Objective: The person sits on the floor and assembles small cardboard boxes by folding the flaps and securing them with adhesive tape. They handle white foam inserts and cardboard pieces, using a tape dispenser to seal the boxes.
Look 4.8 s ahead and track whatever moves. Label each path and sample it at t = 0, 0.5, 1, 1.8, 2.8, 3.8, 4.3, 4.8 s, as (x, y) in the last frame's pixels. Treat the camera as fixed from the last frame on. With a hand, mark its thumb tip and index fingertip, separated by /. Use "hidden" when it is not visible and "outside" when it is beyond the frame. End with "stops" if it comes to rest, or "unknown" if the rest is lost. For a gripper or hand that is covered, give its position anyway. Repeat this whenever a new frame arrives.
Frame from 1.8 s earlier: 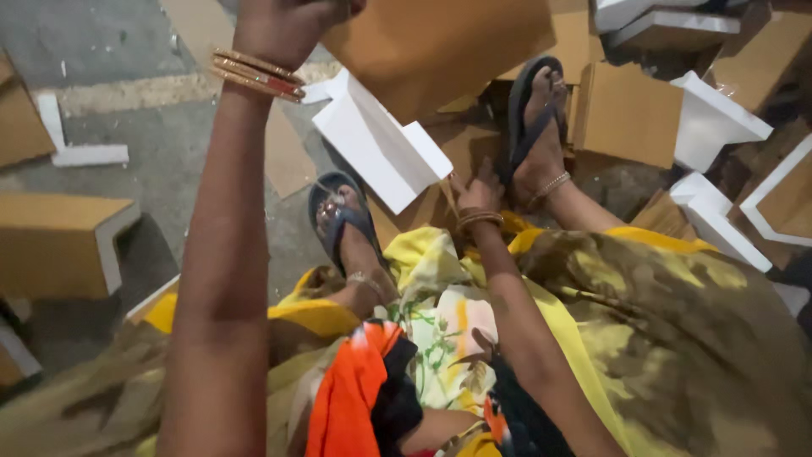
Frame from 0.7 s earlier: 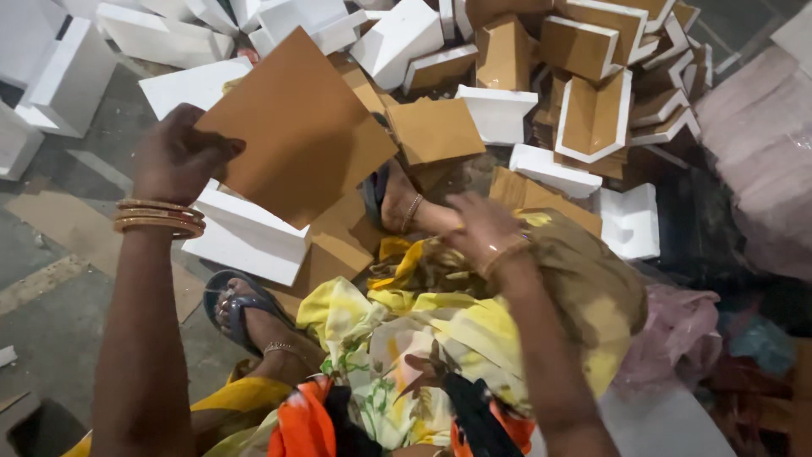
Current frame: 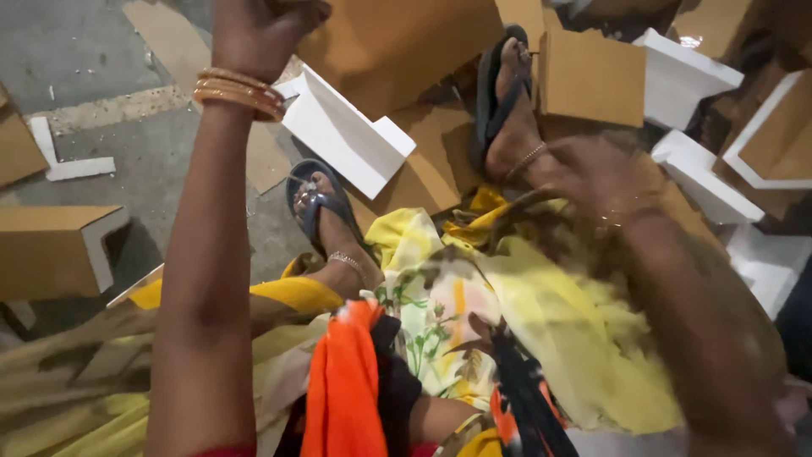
brown cardboard sheet: (400, 38) (365, 30) (355, 29) outside outside outside (441, 94) (311, 79)
stack of brown cardboard sheets: (593, 79) (593, 79) (593, 79) (616, 57) (642, 90) (636, 166) stops
left hand: (318, 9)/outside (280, 12)/outside (284, 29)/(251, 0) (261, 8)/outside outside outside (384, 75)/(370, 25) (310, 88)/(306, 55)
right hand: (563, 174)/(563, 149) (420, 154)/(458, 132) (429, 149)/(451, 126) (584, 28)/outside (573, 49)/(583, 36) (631, 189)/(638, 148) (627, 90)/(641, 80) (379, 297)/(391, 297)

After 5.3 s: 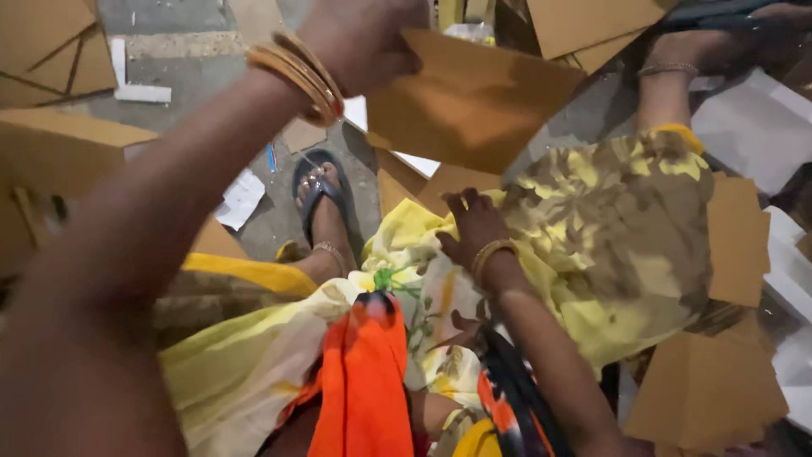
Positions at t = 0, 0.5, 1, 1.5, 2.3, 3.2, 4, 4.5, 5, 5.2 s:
brown cardboard sheet: (469, 102) (467, 176) (442, 247) (454, 186) (449, 214) (448, 171) (429, 150) (434, 158) (451, 131) (439, 148)
white L-shaped foam insert: (409, 157) (409, 157) (409, 155) (748, 58) (732, 91) (732, 91) (598, 143) (656, 119) (436, 183) (436, 185)
flat brown cardboard pieces: (425, 188) (425, 188) (425, 188) (425, 188) (420, 144) (424, 214) stops
left hand: (411, 60)/(408, 30) (403, 155)/(403, 140) (366, 235)/(387, 224) (397, 180)/(408, 157) (383, 212)/(397, 192) (393, 171)/(411, 151) (382, 143)/(386, 125) (393, 130)/(397, 107) (423, 146)/(410, 125) (419, 185)/(422, 157)
right hand: (439, 238)/(443, 204) (535, 216)/(535, 217) (457, 161)/(470, 125) (589, 135)/(603, 116) (501, 161)/(496, 157) (730, 106)/(780, 35) (647, 161)/(688, 143) (658, 148)/(688, 121) (441, 184)/(423, 161) (444, 174)/(439, 137)

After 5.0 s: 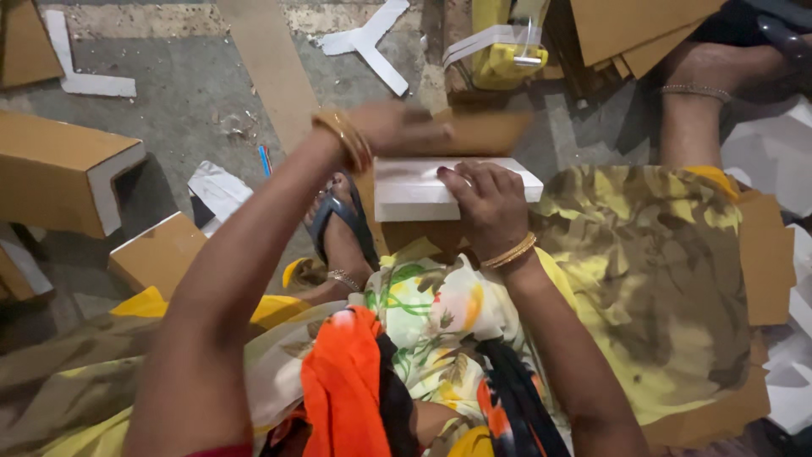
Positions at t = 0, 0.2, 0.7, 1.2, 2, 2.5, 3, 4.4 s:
brown cardboard sheet: (469, 133) (457, 154) (479, 126) (472, 123) hidden hidden hidden hidden
white L-shaped foam insert: (450, 188) (450, 189) (458, 155) (450, 149) (464, 155) (460, 154) (461, 139) (458, 130)
brown cardboard sheet: hidden hidden hidden hidden hidden outside (441, 211) (441, 178)
left hand: (439, 149)/(425, 124) (433, 191)/(438, 161) (451, 152)/(464, 101) (452, 155)/(462, 114) (468, 156)/(475, 126) (464, 157)/(473, 124) (454, 149)/(456, 125) (471, 175)/(460, 114)
right hand: (458, 193)/(442, 170) (462, 181)/(460, 144) (486, 162)/(552, 103) (488, 161)/(508, 139) (761, 294)/outside (711, 278)/(769, 243) (456, 211)/(453, 151) (464, 170)/(466, 141)

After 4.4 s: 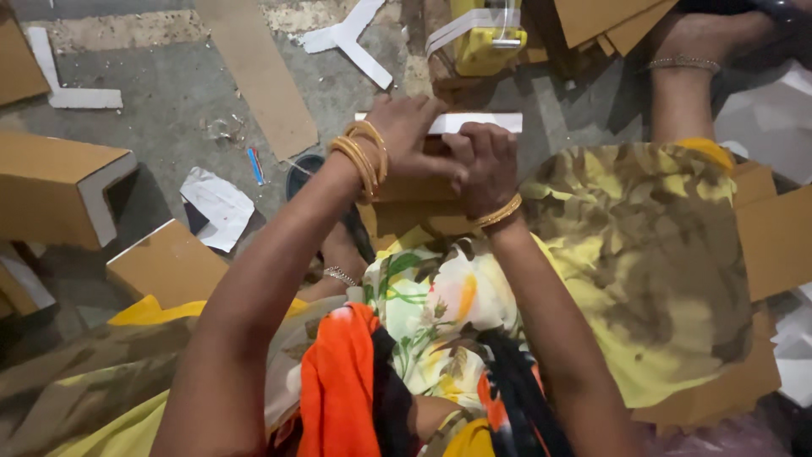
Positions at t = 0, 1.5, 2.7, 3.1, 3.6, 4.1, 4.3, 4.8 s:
white L-shaped foam insert: (440, 124) (440, 119) (426, 116) (422, 113) (426, 110) stops
brown cardboard sheet: (425, 171) (430, 162) (429, 159) (426, 156) (429, 158) (435, 158) stops
left hand: (454, 166)/(440, 107) (399, 138)/(384, 86) (419, 117)/(426, 96) (417, 118)/(426, 94) (418, 115)/(428, 85) (420, 120)/(433, 91) stops
right hand: (448, 162)/(447, 133) (470, 145)/(490, 119) (512, 134)/(501, 94) (507, 30)/(504, 30) (481, 140)/(484, 134) (483, 143)/(510, 101) (484, 122)/(528, 77) (483, 82)/(522, 27)

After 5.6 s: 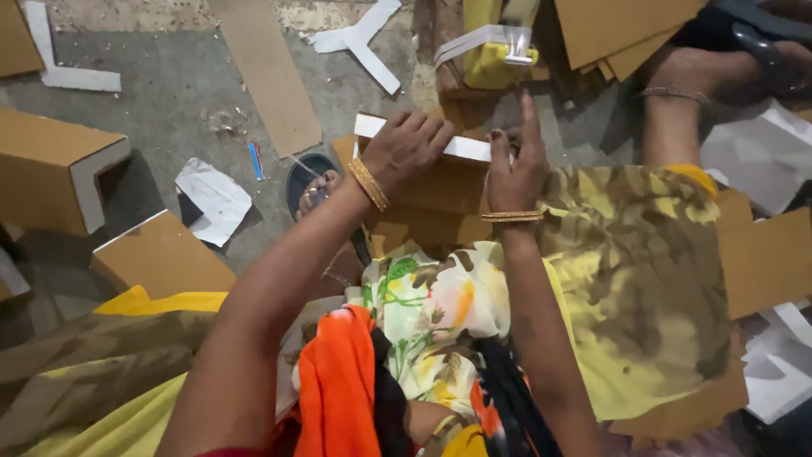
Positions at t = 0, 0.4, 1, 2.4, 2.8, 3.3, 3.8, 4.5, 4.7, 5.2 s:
brown cardboard sheet: (438, 131) (458, 131) (457, 131) hidden hidden hidden hidden hidden hidden hidden
white L-shaped foam insert: (431, 140) (433, 139) (444, 140) (485, 145) (524, 117) (526, 112) (529, 118) (520, 167) (519, 168) (507, 166)
brown cardboard sheet: (434, 187) (437, 183) (444, 184) (470, 182) (511, 156) (517, 154) (496, 160) (495, 201) (486, 199) (484, 201)
left hand: (434, 146)/(446, 125) (436, 144)/(448, 123) (436, 147)/(448, 126) (409, 133)/(429, 115) (451, 117)/(463, 88) (475, 128)/(467, 96) (453, 137)/(460, 83) (439, 168)/(457, 135) (434, 169)/(451, 136) (437, 168)/(439, 138)
right hand: (498, 137)/(527, 93) (501, 135)/(531, 103) (510, 132)/(510, 113) (534, 48)/(536, 47) (471, 146)/(472, 138) (472, 145)/(475, 137) (501, 84)/(538, 29) (478, 132)/(513, 81) (470, 133)/(482, 92) (470, 149)/(470, 135)

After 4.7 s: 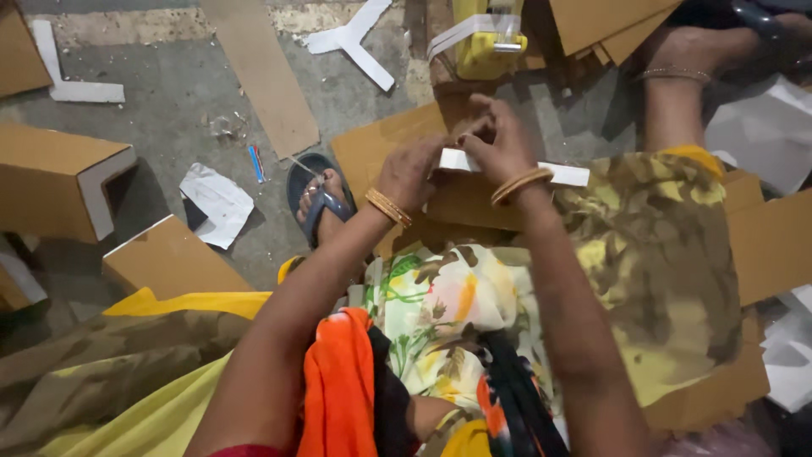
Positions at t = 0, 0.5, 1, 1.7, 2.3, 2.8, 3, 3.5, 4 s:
brown cardboard sheet: hidden hidden (488, 142) (491, 140) (496, 105) (415, 126) stops
white L-shaped foam insert: (514, 168) (503, 166) (504, 160) (509, 159) (502, 121) (418, 143) stops
brown cardboard sheet: (482, 201) (482, 201) (482, 194) (484, 193) (501, 159) (427, 187) stops
left hand: (430, 173)/(444, 140) (433, 172)/(433, 142) (437, 174)/(436, 142) (443, 172)/(445, 113) (468, 159)/(478, 99) (472, 160)/(460, 118) (454, 150)/(464, 103) (431, 141)/(445, 117) (430, 142)/(443, 117)
right hand: (462, 136)/(472, 94) (467, 151)/(466, 136) (490, 185)/(494, 144) (508, 181)/(502, 140) (487, 182)/(486, 175) (489, 184)/(516, 156) (482, 162)/(502, 119) (518, 148)/(515, 98) (515, 101)/(516, 104)

